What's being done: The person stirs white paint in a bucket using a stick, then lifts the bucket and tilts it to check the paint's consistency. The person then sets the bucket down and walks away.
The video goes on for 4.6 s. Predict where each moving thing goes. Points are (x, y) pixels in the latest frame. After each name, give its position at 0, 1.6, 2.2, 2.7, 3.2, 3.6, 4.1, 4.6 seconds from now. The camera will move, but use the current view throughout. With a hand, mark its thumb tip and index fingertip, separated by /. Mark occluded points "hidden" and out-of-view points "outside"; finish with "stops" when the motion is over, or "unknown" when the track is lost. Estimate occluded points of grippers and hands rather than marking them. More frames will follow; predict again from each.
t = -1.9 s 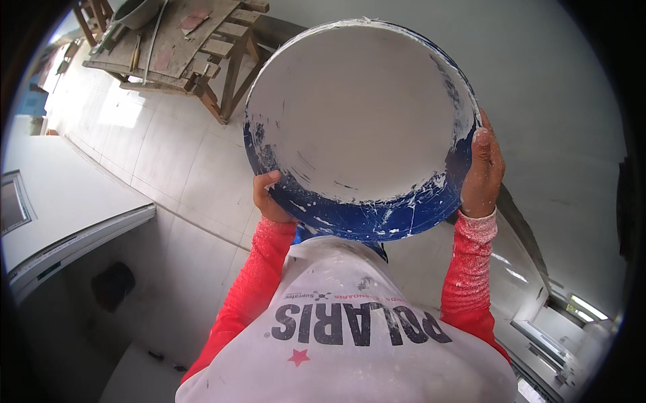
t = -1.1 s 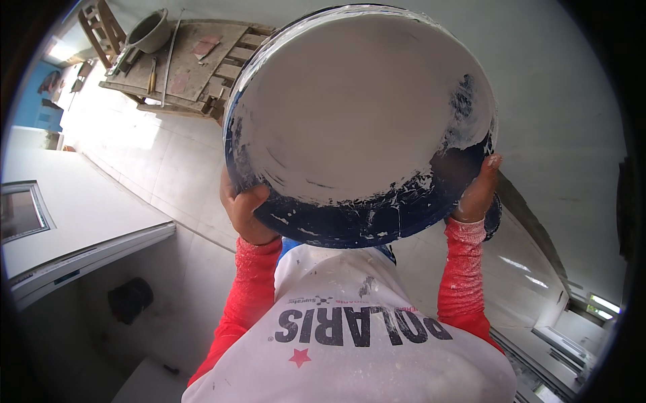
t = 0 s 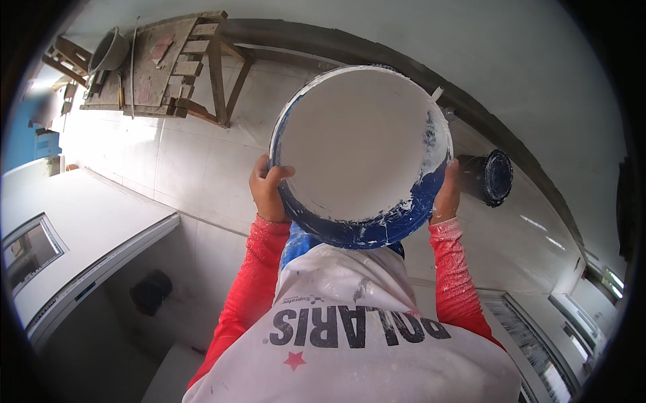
Dulux paint bucket with blue rim: (360, 157) (335, 174) (302, 169) (307, 171) (317, 174) (303, 165) (410, 186) (441, 206)
left hand: (282, 169)/(286, 162) (273, 177)/(276, 180) (244, 182)/(251, 182) (247, 185)/(250, 186) (257, 185)/(262, 184) (244, 173)/(249, 173) (362, 177)/(359, 179) (396, 178)/(394, 185)
right hand: (457, 159)/(440, 154) (408, 157)/(402, 159) (379, 138)/(378, 143) (387, 146)/(384, 148) (395, 157)/(390, 156) (384, 149)/(379, 149) (472, 193)/(460, 191) (488, 214)/(478, 209)

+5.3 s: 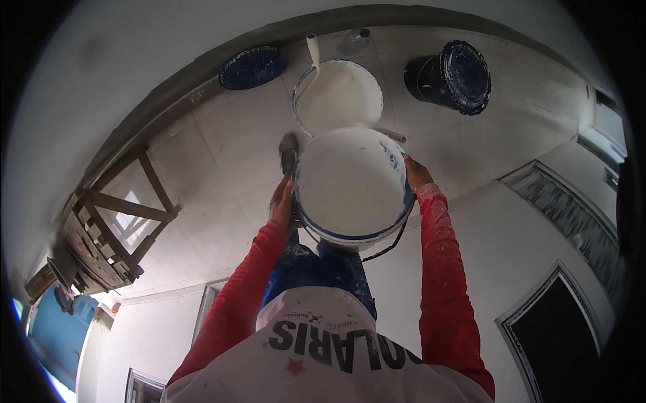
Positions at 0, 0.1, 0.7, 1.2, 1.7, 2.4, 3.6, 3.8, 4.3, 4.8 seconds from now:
left hand: (288, 183)/(300, 188) (286, 178)/(297, 185) (293, 164)/(312, 175) (295, 160)/(315, 172) (297, 154)/(317, 166) (293, 147)/(319, 168) (295, 146)/(318, 161) (295, 146)/(317, 161) (292, 148)/(313, 159) (292, 149)/(311, 157)
right hand: (404, 154)/(404, 160) (402, 151)/(402, 160) (399, 137)/(404, 155) (394, 138)/(399, 155) (391, 138)/(397, 149) (388, 137)/(392, 142) (387, 129)/(395, 134) (389, 131)/(395, 133) (386, 125)/(392, 134) (385, 127)/(393, 133)

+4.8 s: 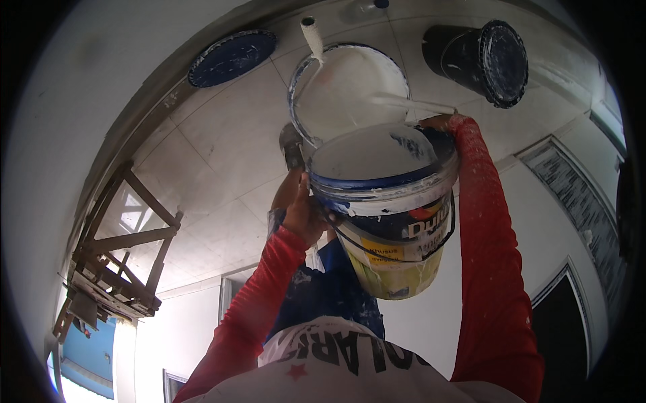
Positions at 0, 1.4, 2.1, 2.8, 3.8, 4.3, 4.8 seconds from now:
Dulux paint bucket with blue rim: (383, 210) (360, 199) (367, 183) (350, 179) (330, 180) stops
left hand: (307, 174)/(332, 180) (249, 130)/(267, 134) (248, 92)/(264, 99) (243, 88)/(240, 88) (309, 289)/(309, 287) (326, 300)/(333, 280) (315, 294)/(324, 286)
right hand: (417, 125)/(424, 128) (392, 127)/(384, 141) (403, 116)/(401, 153) (407, 124)/(394, 148) (412, 245)/(408, 246) (383, 279)/(384, 274) (220, 321)/(220, 309)

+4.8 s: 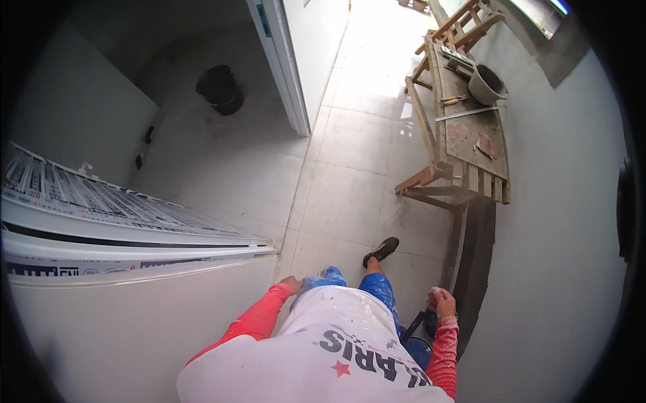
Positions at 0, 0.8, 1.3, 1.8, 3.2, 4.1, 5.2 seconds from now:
white cigarette: hidden (447, 182) (477, 177) (569, 129) (581, 148) hidden (521, 157)
left hand: (303, 282)/(292, 283) (335, 229)/(328, 236) (338, 216)/(326, 221) (379, 170)/(369, 173) (357, 189)/(345, 190) (360, 192)/(348, 193) (370, 184)/(359, 187)
right hand: (433, 289)/(429, 288) (451, 184)/(450, 180) (470, 175)/(469, 174) (605, 174)/(581, 122) (581, 161)/(596, 153) (546, 140)/(555, 136) (523, 155)/(521, 152)

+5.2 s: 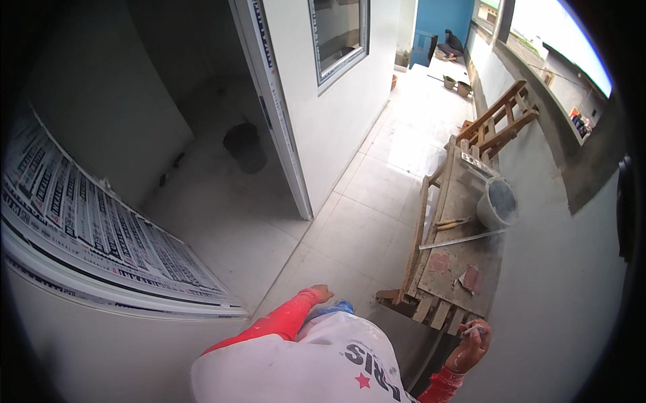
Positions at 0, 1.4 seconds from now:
white cigarette: (470, 331) (465, 348)
left hand: (334, 294)/(325, 293) (369, 276)/(362, 268)
right hand: (474, 330)/(474, 325) (464, 346)/(467, 344)

